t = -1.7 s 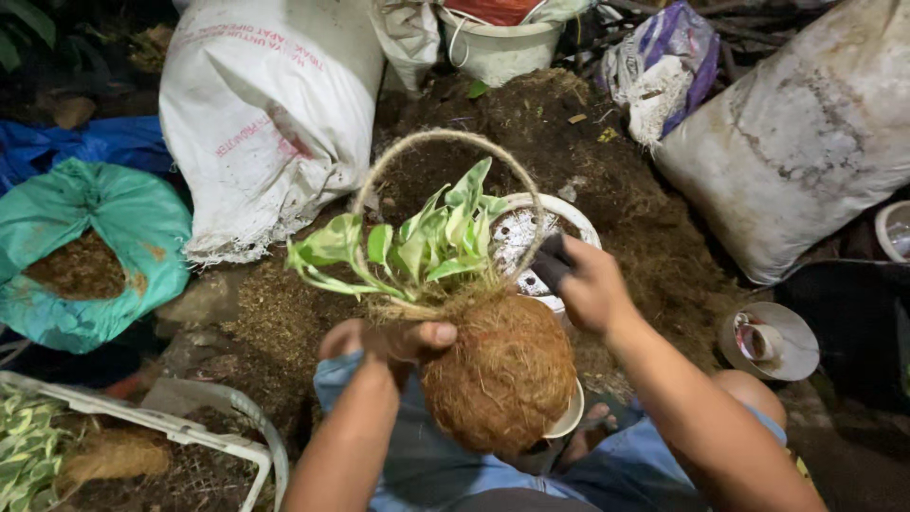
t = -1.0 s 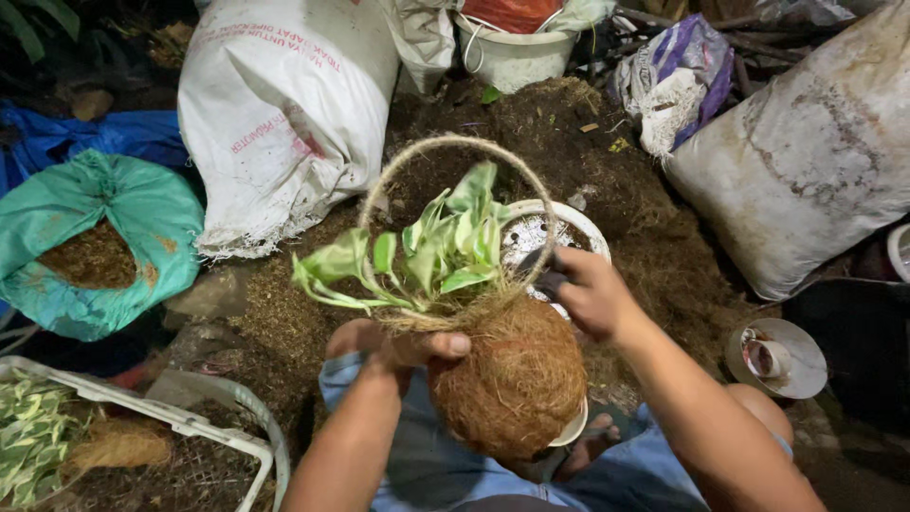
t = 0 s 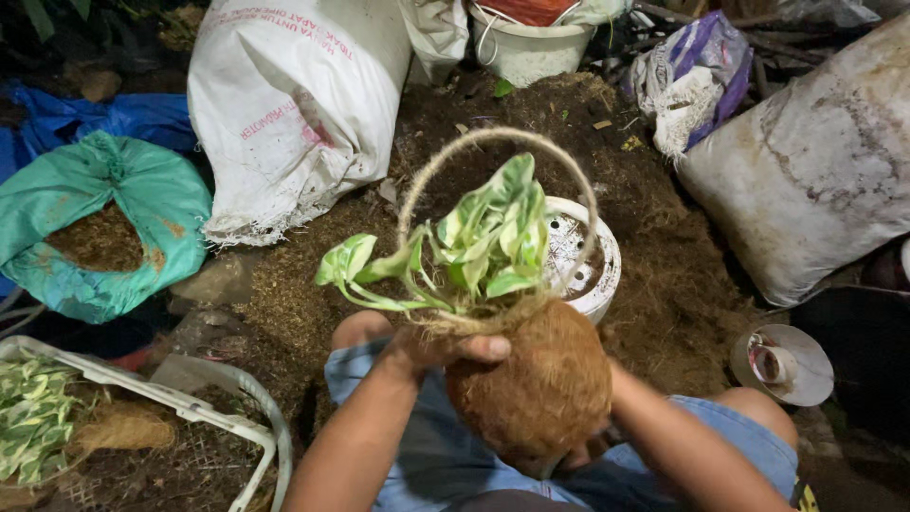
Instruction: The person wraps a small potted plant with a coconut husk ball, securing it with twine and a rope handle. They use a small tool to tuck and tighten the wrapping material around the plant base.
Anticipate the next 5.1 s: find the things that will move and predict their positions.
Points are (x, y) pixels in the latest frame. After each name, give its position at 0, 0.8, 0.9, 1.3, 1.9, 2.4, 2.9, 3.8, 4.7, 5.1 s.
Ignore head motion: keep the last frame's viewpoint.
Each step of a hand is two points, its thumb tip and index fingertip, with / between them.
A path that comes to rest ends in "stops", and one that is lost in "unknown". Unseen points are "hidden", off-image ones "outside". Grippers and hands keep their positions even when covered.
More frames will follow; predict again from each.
coconut fiber plant ball with rope handle: (523, 358) (519, 359) (516, 344) (515, 350) (507, 310) (524, 320) (521, 350) (536, 362) stops
left hand: (500, 343)/(520, 289) (493, 334)/(521, 298) (488, 323)/(515, 289) (503, 326)/(521, 290) (495, 272)/(504, 269) (495, 281)/(524, 275) (507, 323)/(519, 299) (494, 302)/(531, 276) (530, 354)/(532, 314) (499, 342)/(528, 315)
right hand: (516, 331)/(504, 313) (533, 335)/(521, 324) (522, 394)/(512, 381) (585, 322)/(570, 309) (565, 441)/(545, 420) (516, 348)/(512, 341) (574, 285)/(564, 272) (592, 282)/(579, 273) (567, 240)/(559, 231) (507, 337)/(498, 331)

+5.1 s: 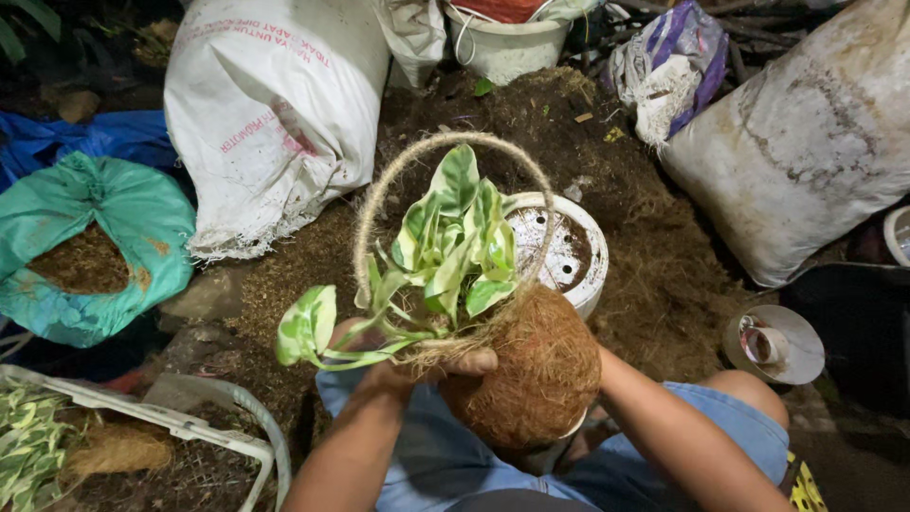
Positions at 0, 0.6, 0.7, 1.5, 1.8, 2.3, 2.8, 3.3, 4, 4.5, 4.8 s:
coconut fiber plant ball with rope handle: (519, 353) (448, 292) (442, 286) (407, 289) (397, 249) (435, 241) (493, 344) (506, 405) (444, 330) (435, 289) (417, 271)
left hand: (481, 341)/(510, 312) (407, 266)/(438, 259) (413, 260)/(436, 255) (347, 259)/(400, 227) (304, 223)/(383, 192) (404, 218)/(392, 190) (422, 295)/(467, 264) (420, 320)/(474, 277) (373, 290)/(427, 260) (347, 264)/(428, 232) (352, 234)/(417, 215)
right hand: (495, 335)/(486, 329) (543, 328)/(529, 320) (533, 337)/(523, 329) (582, 299)/(570, 298) (575, 333)/(569, 318) (579, 447)/(585, 423) (542, 274)/(527, 264) (512, 253)/(503, 237) (615, 256)/(605, 255) (544, 330)/(536, 319) (547, 459)/(524, 444)

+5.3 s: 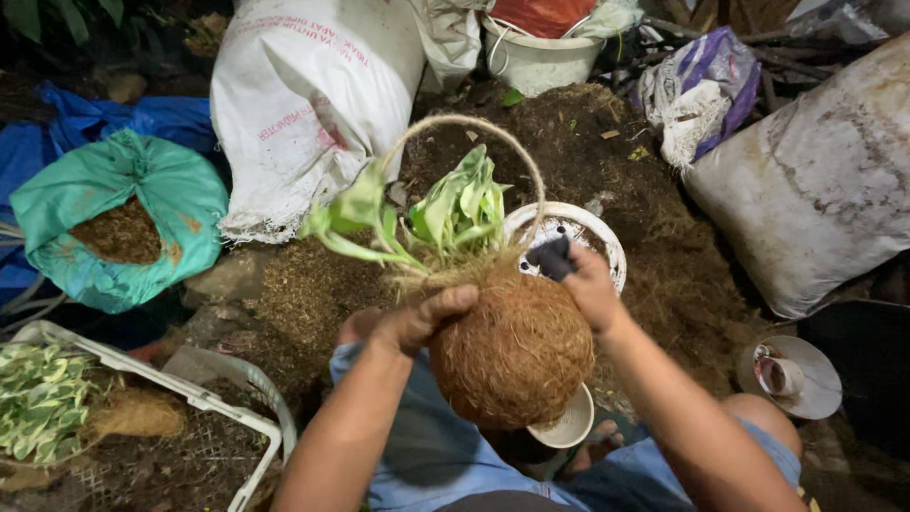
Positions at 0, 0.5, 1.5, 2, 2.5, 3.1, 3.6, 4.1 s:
coconut fiber plant ball with rope handle: (505, 334) (485, 304) (493, 312) (483, 294) (520, 344) (529, 364) (529, 366) (504, 348)
left hand: (464, 297)/(504, 276) (448, 259)/(487, 259) (429, 273)/(496, 255) (413, 262)/(475, 245) (456, 320)/(492, 283) (488, 342)/(504, 324) (476, 365)/(497, 343) (479, 336)/(496, 304)
right hand: (534, 272)/(528, 260) (547, 443)/(538, 420) (604, 289)/(578, 282) (533, 442)/(518, 423) (531, 279)/(519, 267) (600, 289)/(589, 285) (534, 339)/(528, 329) (578, 385)/(555, 353)

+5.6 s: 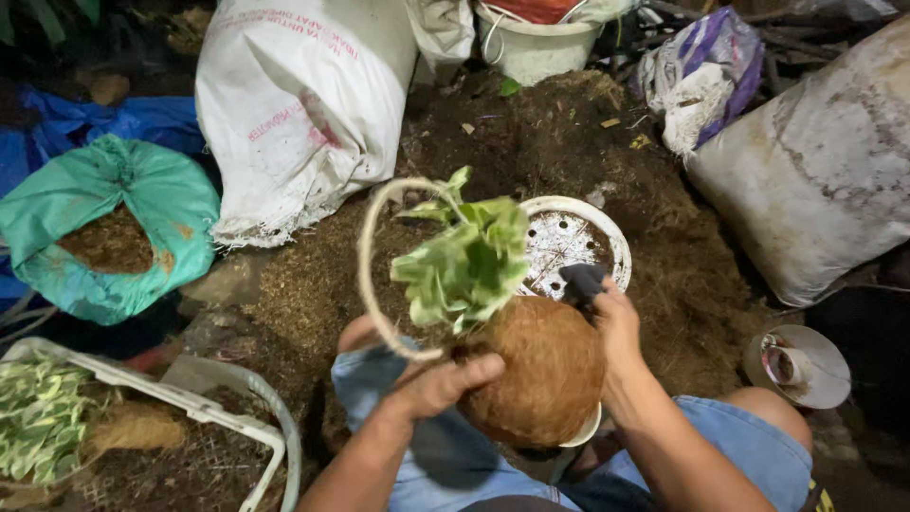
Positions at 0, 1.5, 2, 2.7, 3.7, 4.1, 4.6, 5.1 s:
coconut fiber plant ball with rope handle: (523, 358) (525, 391) (517, 342) (540, 358) (549, 348) (515, 311) (516, 369) (508, 330)
left hand: (490, 363)/(484, 308) (396, 354)/(422, 311) (407, 305)/(432, 276) (471, 321)/(494, 301) (476, 357)/(479, 325) (467, 314)/(466, 289) (416, 330)/(455, 290) (446, 336)/(463, 294)
right hand: (585, 284)/(572, 274) (602, 286)/(590, 271) (511, 350)/(509, 340) (563, 250)/(548, 232) (557, 245)/(545, 232) (536, 439)/(527, 423) (525, 283)/(517, 275) (621, 303)/(603, 297)

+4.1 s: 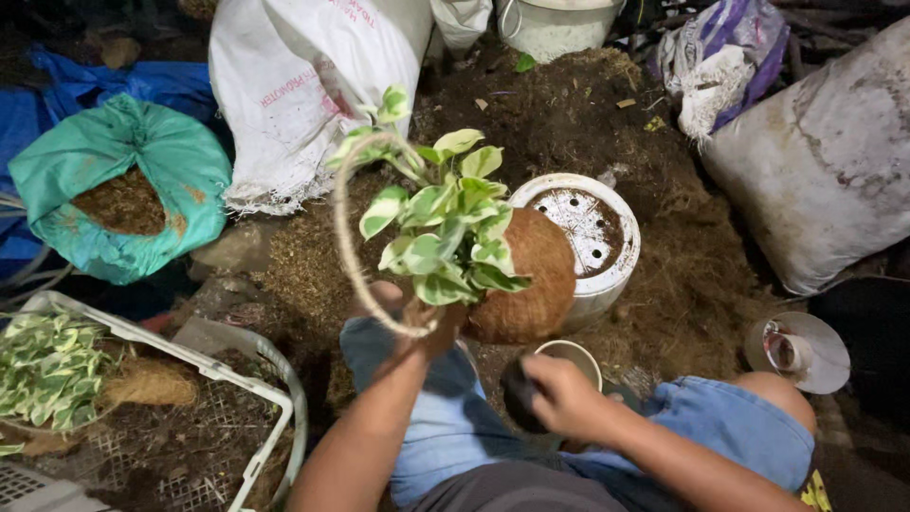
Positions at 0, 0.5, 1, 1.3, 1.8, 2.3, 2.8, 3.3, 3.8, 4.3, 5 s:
coconut fiber plant ball with rope handle: (515, 273) (515, 323) (508, 289) (510, 279) (512, 302) (529, 330) (512, 270) (499, 290) (504, 308) (491, 295) (543, 301)
left hand: (467, 275)/(465, 251) (417, 282)/(456, 246) (446, 293)/(463, 254) (444, 286)/(468, 251) (450, 292)/(483, 262) (449, 293)/(486, 267) (452, 269)/(489, 245) (442, 281)/(481, 257) (434, 289)/(472, 266) (420, 278)/(459, 257) (456, 293)/(509, 286)
right hand: (531, 398)/(523, 383) (525, 246)/(517, 239) (623, 259)/(606, 252) (501, 334)/(500, 331) (539, 248)/(531, 227) (605, 235)/(596, 234) (578, 428)/(548, 419) (486, 345)/(486, 346) (560, 219)/(544, 215) (603, 288)/(590, 283) (651, 250)/(637, 248)

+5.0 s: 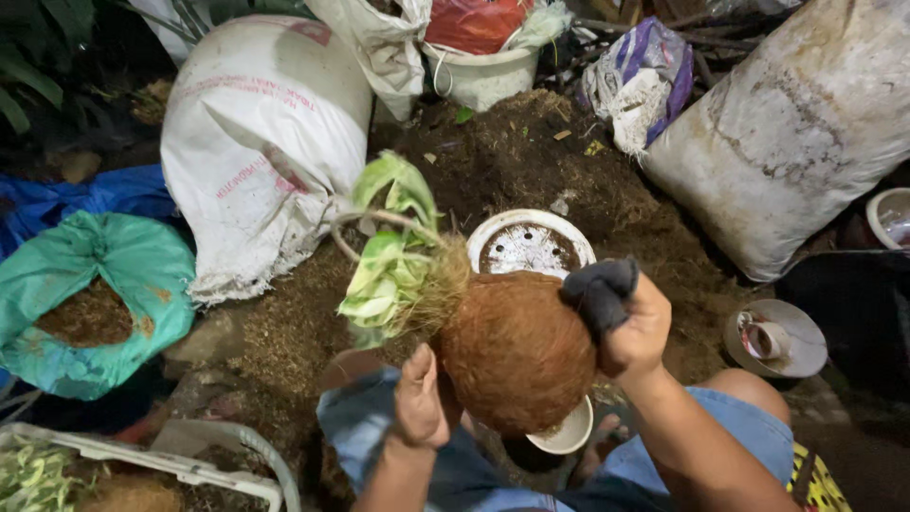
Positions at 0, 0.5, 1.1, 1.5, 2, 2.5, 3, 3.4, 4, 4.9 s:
coconut fiber plant ball with rope handle: (505, 341) (504, 358) (484, 355) (465, 329) (515, 363) (503, 358) (572, 293) (577, 263) (581, 256) (544, 294)
left hand: (423, 345)/(476, 330) (437, 345)/(477, 327) (411, 356)/(449, 306) (387, 322)/(420, 293) (460, 356)/(462, 342) (434, 335)/(508, 328) (508, 304)/(499, 240) (544, 278)/(515, 222) (561, 237)/(551, 204) (541, 267)/(534, 244)
right hand: (592, 279)/(579, 279) (551, 286)/(536, 273) (527, 296)/(520, 285) (543, 475)/(534, 449) (545, 289)/(533, 287) (580, 289)/(531, 300) (657, 278)/(599, 257) (657, 252)/(616, 241) (627, 236)/(603, 234) (554, 269)/(548, 258)

